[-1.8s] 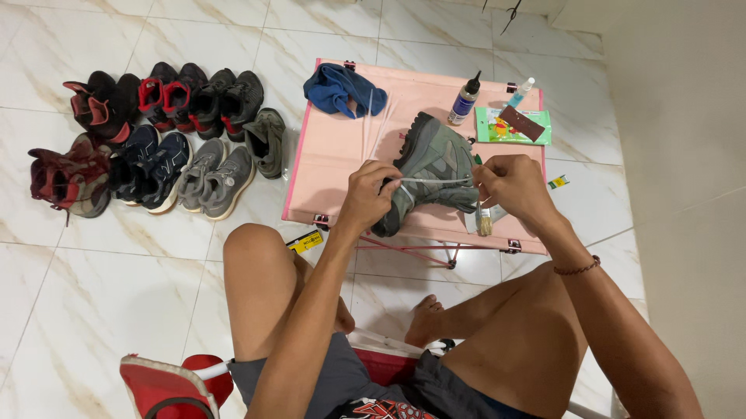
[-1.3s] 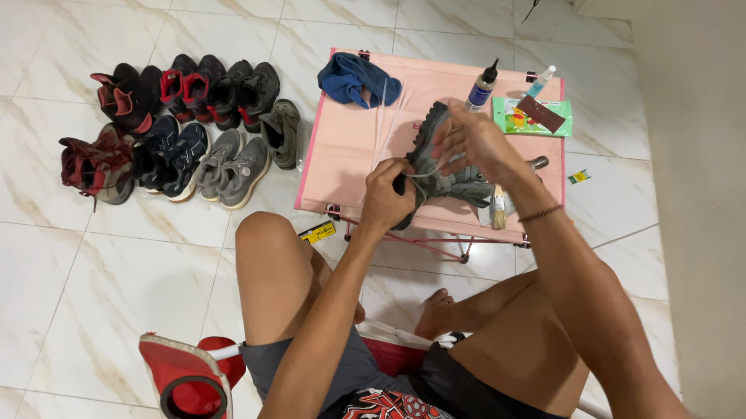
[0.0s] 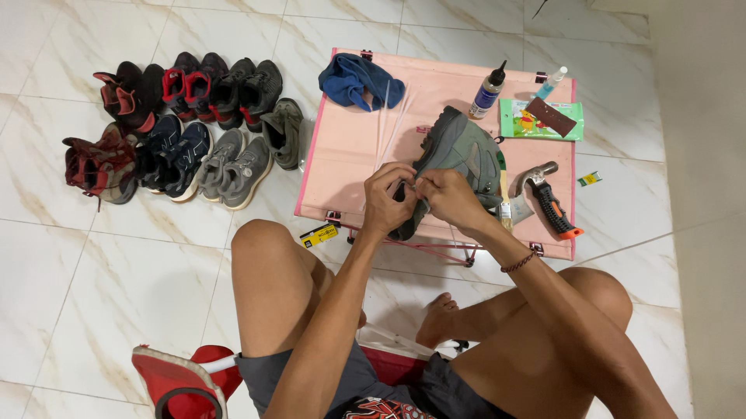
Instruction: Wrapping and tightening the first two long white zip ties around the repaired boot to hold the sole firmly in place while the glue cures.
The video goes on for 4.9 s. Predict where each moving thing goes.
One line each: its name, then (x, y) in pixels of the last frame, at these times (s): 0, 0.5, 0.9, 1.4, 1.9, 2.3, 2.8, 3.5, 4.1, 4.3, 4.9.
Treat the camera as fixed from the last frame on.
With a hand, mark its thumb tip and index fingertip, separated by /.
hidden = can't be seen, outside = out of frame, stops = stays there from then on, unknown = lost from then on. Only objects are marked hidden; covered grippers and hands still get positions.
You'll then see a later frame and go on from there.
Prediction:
gray-green hiking boot: (452, 163) (451, 161) (455, 161) (460, 158) (461, 155) (462, 155) (463, 160) (469, 159) stops
left hand: (412, 185)/(415, 186) (410, 184)/(414, 185) (409, 184)/(416, 181) (410, 179)/(409, 170) (437, 200)/(409, 174) (436, 201)/(408, 177) (416, 181)/(411, 169) (416, 183)/(412, 187) (418, 185)/(411, 188) (418, 186)/(411, 188) (434, 199)/(418, 180)

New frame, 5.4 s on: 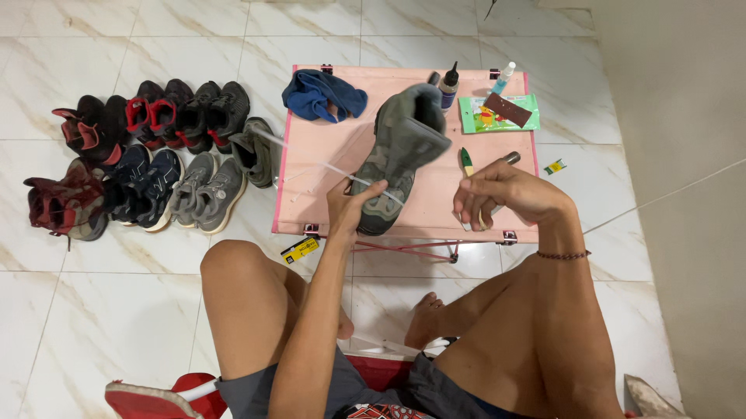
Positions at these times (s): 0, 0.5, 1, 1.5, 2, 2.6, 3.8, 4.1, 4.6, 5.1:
gray-green hiking boot: (399, 157) (381, 138) (383, 161) (374, 152) (380, 152) (380, 153) (379, 169) (381, 169) (380, 168) (384, 151)
long white zip tie: (356, 180) (396, 176) (405, 179) (410, 193) (412, 202) (415, 204) (403, 204) (402, 201) (397, 202) (388, 192)
left hand: (391, 182)/(373, 170) (367, 161)/(386, 163) (376, 184)/(416, 189) (413, 194)/(404, 164) (416, 208)/(410, 180) (418, 210)/(410, 181) (400, 228)/(378, 208) (395, 236)/(373, 224) (398, 235)/(372, 222) (372, 225)/(353, 206)
right hand: (459, 183)/(455, 210) (421, 173)/(418, 182) (429, 176)/(425, 183) (426, 189)/(423, 200) (422, 198)/(420, 208) (427, 202)/(425, 210) (406, 221)/(412, 203) (407, 217)/(412, 198) (409, 190)/(421, 173) (426, 159)/(429, 168)

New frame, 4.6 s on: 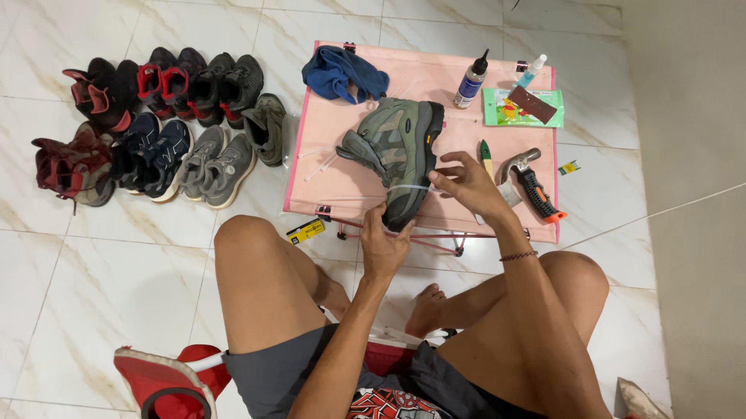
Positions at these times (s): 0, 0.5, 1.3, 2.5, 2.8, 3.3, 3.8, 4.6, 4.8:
gray-green hiking boot: (399, 151) (408, 133) (461, 99) (437, 120) (437, 113) (447, 118) (436, 143) (442, 151) (442, 151)
long white zip tie: (414, 187) (408, 176) (382, 147) (362, 104) (361, 113) (412, 95) (415, 110) (425, 108) (425, 108)
long white zip tie: (322, 166) (322, 166) (322, 166) (322, 166) (322, 166) (354, 135) (348, 103) (508, 51) (504, 62)
long white zip tie: (329, 164) (329, 164) (329, 164) (329, 164) (345, 151) (361, 138) (358, 112) (496, 39) (494, 44)
left hand: (411, 221)/(387, 206) (388, 208)/(371, 187) (337, 146)/(374, 110) (413, 145)/(430, 88) (377, 141)/(381, 74) (339, 163)/(327, 151) (327, 154)/(318, 146) (416, 149)/(422, 144) (413, 164)/(424, 150)
right hand: (428, 176)/(441, 159) (449, 145)/(450, 154) (480, 140)/(541, 87) (427, 171)/(477, 109) (464, 147)/(479, 117) (431, 172)/(494, 124) (417, 194)/(481, 153) (433, 125)/(430, 131) (439, 121)/(437, 126)

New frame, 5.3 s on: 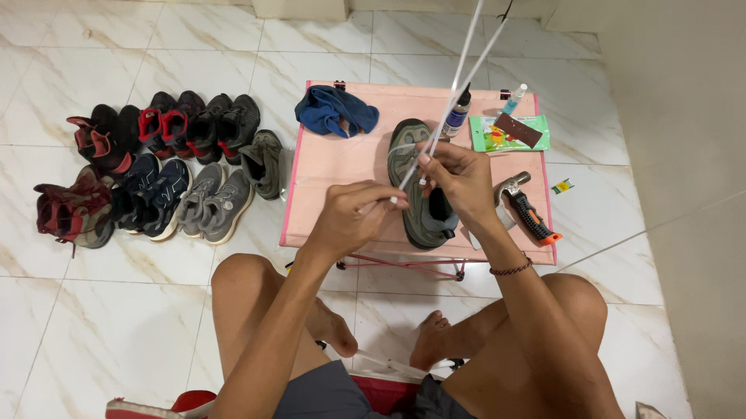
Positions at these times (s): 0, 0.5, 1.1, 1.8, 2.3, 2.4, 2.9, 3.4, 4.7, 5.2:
gray-green hiking boot: (422, 186) (422, 186) (422, 186) (422, 186) (422, 186) (422, 186) (422, 186) (422, 186) (431, 165) (457, 118)
long white zip tie: (403, 147) (403, 147) (403, 147) (403, 147) (403, 147) (403, 147) (403, 147) (403, 147) (405, 119) (426, 54)
long white zip tie: (455, 105) (368, 67) (409, 65) (414, 58) (420, 66) (424, 73) (423, 73) (428, 87) (263, 259) (332, 261)
long white zip tie: (457, 81) (523, 79) (497, 76) (472, 158) (444, 131) (439, 127) (446, 104) (444, 107) (361, 131) (351, 179)
left hand: (401, 200)/(410, 196) (373, 67)/(377, 54) (409, 70)/(417, 60) (418, 66)/(426, 58) (423, 70)/(432, 63) (433, 78)/(440, 68) (427, 79)/(437, 70) (443, 105)/(448, 99) (293, 149)/(300, 151) (292, 195)/(300, 197)
right hand: (421, 156)/(418, 149) (499, 136)/(448, 143) (466, 150)/(450, 141) (464, 142)/(447, 122) (463, 134)/(447, 124) (452, 120)/(440, 117) (462, 107)/(463, 99) (450, 104)/(452, 96) (440, 226)/(451, 202) (453, 204)/(485, 198)

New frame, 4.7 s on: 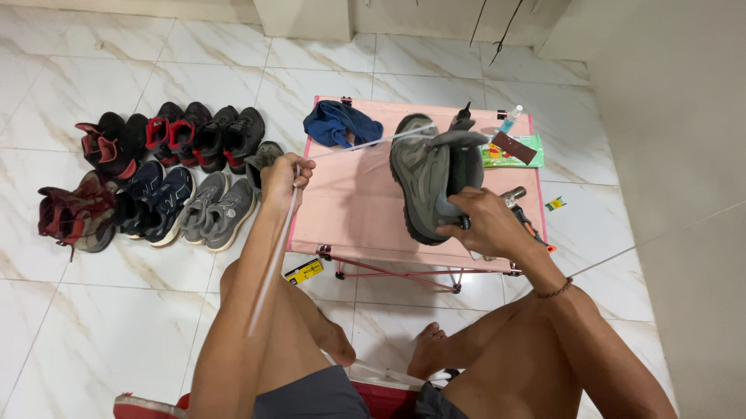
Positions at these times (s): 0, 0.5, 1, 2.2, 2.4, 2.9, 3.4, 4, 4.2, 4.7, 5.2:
gray-green hiking boot: (434, 177) (461, 133) (414, 170) (400, 181) stops
long white zip tie: (410, 134) (434, 76) (401, 133) (390, 147) stops
long white zip tie: (270, 262) (335, 267) (343, 254) (395, 192) (412, 168) (438, 184) (453, 185) (453, 186) (451, 188) (438, 178) (449, 194)
long white zip tie: (367, 144) (355, 190) (378, 219) hidden hidden hidden (454, 209) (431, 206) (433, 200) (436, 198) (441, 206)
left hand: (303, 159)/(309, 162) (298, 203)/(305, 206) (366, 211)/(367, 216) (366, 204)/(368, 216) (379, 194)/(384, 188) (422, 185)/(417, 192) (435, 187)/(430, 191) (436, 193)/(428, 194) (438, 191)/(429, 192) (424, 188)/(422, 189) (439, 197)/(436, 198)
right hand: (441, 234)/(452, 212) (456, 212)/(485, 207) (409, 230)/(415, 215) (445, 229)/(438, 209) (443, 228)/(441, 212) (413, 209)/(423, 200) (440, 214)/(439, 216) (431, 192)/(425, 199) (429, 193)/(423, 201) (435, 191)/(426, 194) (445, 194)/(432, 196)

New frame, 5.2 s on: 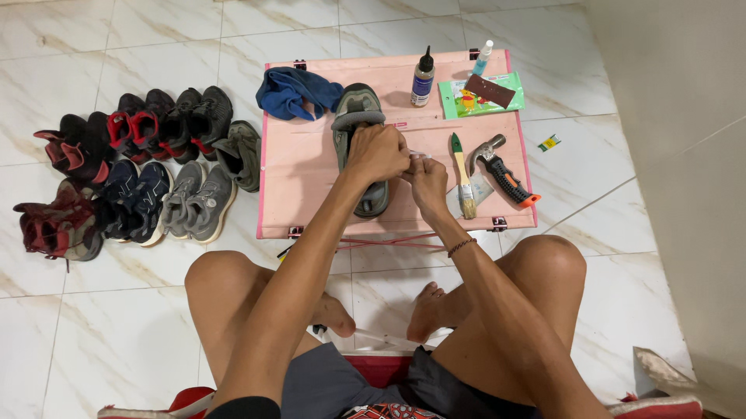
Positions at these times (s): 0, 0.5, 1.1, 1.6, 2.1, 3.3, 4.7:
long white zip tie: (417, 154) (416, 153) (417, 154) (414, 157) (423, 153) (411, 148) (404, 143)
long white zip tie: (414, 166) (411, 166) (365, 177) (324, 188) (420, 168) (393, 161) (380, 166)
left hand: (406, 158)/(404, 159) (404, 156)/(406, 160) (410, 156)/(413, 156) (413, 147)/(414, 148) (416, 155)/(411, 148) (399, 162)/(395, 159) (380, 168)/(375, 169)
right hand: (416, 153)/(403, 157) (416, 155)/(402, 156) (414, 164)/(408, 166) (421, 148)/(405, 151) (430, 137)/(424, 149) (426, 123)/(427, 152) (426, 110)/(418, 145)

